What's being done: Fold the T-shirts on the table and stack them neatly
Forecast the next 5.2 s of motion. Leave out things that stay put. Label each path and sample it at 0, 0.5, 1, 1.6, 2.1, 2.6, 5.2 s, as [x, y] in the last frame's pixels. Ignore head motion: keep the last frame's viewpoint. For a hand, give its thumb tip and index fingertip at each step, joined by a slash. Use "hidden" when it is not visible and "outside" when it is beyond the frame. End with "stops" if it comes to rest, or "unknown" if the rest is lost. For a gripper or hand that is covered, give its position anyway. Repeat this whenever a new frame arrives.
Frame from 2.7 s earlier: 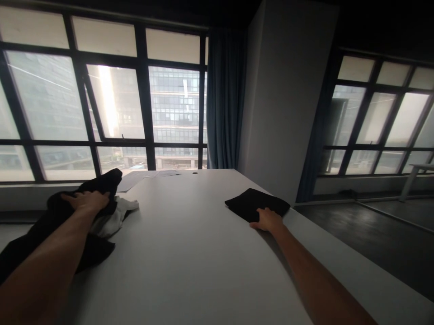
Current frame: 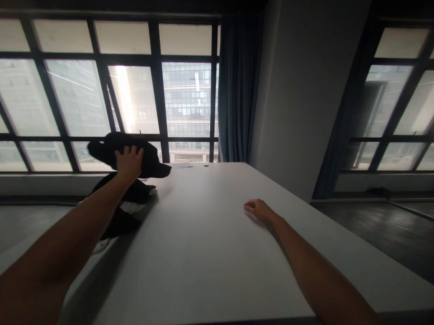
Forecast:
black T-shirt with pink lettering: [129, 155] [122, 198] [136, 165] [205, 205] [203, 206] [207, 210] [200, 212]
left hand: [140, 163]/[143, 151] [135, 179]/[121, 179] [141, 146]/[143, 140] [203, 222]/[206, 208] [214, 237]/[211, 226] [182, 188]/[182, 192] [190, 156]/[182, 149]
right hand: [245, 208]/[244, 208] [244, 211]/[244, 210] [243, 212]/[244, 211] [236, 216]/[230, 212] [229, 201]/[227, 204] [239, 184]/[236, 195] [265, 180]/[266, 178]

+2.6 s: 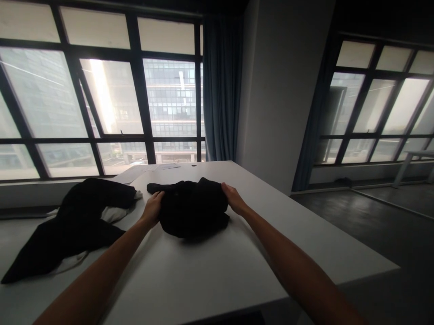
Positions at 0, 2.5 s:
left hand: [167, 190]/[168, 194] [175, 157]/[167, 150]
right hand: [223, 182]/[221, 193] [249, 177]/[250, 175]

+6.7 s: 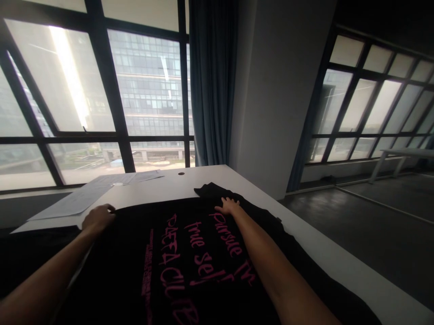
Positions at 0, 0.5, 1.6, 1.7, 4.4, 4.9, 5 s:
black T-shirt with pink lettering: [190, 262] [194, 270] [205, 305] [203, 307] [192, 298] [191, 297] [195, 302]
left hand: [118, 217]/[114, 213] [129, 251]/[126, 238] outside outside outside outside outside
right hand: [214, 206]/[222, 199] [227, 229]/[234, 216] [320, 272]/[308, 261] [322, 276]/[309, 264] [301, 272]/[303, 264] [303, 269]/[303, 258] unknown

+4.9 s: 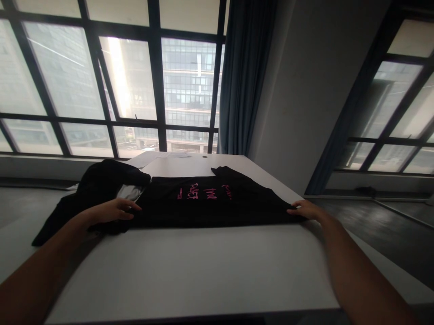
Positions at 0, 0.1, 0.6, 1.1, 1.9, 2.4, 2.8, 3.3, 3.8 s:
black T-shirt with pink lettering: [212, 202] [213, 204] [212, 209] [207, 209] [206, 210] [206, 213] [203, 218] [201, 216] [204, 211]
left hand: [137, 217]/[141, 211] [133, 223]/[141, 213] [146, 204]/[143, 203] [145, 202]/[143, 202] [145, 201]/[144, 200] [160, 204]/[162, 197] [170, 182]/[170, 183] [166, 181]/[166, 183] [160, 178]/[161, 178]

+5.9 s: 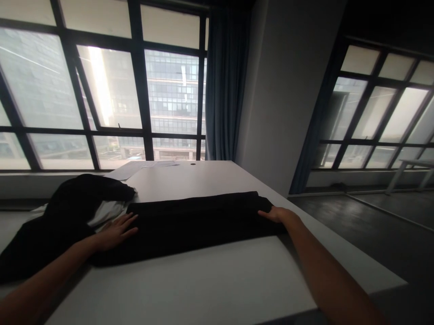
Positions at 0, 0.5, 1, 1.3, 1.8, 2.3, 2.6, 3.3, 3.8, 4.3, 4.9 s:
black T-shirt with pink lettering: [197, 226] [185, 230] [184, 215] [174, 223] [171, 221] [173, 223] [172, 224] [189, 232] [204, 247] [202, 245] [205, 248]
left hand: [135, 230]/[136, 218] [134, 228]/[133, 233] unknown

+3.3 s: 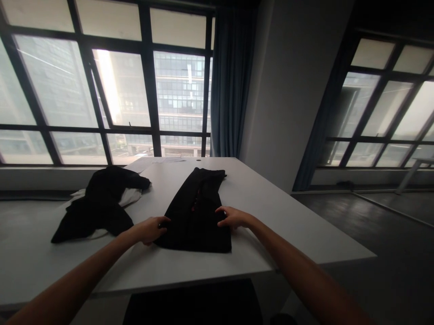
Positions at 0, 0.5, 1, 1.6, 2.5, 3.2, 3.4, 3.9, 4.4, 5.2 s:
black T-shirt with pink lettering: [198, 212] [210, 222] [208, 223] [211, 225] [206, 208] [206, 206] [206, 207] [204, 204] [207, 208] [209, 204]
left hand: [165, 231]/[170, 223] [193, 237]/[189, 247] [204, 231]/[205, 233] [207, 219]/[210, 214] [193, 179]/[193, 178] [191, 170]/[190, 169] [197, 181]/[194, 176] [196, 179]/[193, 176] [204, 194]/[201, 189] [207, 239]/[213, 223]
right hand: [220, 226]/[217, 213] [234, 220]/[238, 220] [220, 212]/[218, 206] [228, 207]/[227, 206] [215, 178]/[218, 176] [216, 175]/[219, 172] [210, 182]/[214, 179] [207, 180]/[210, 178] [208, 192]/[209, 188] [223, 207]/[221, 202]

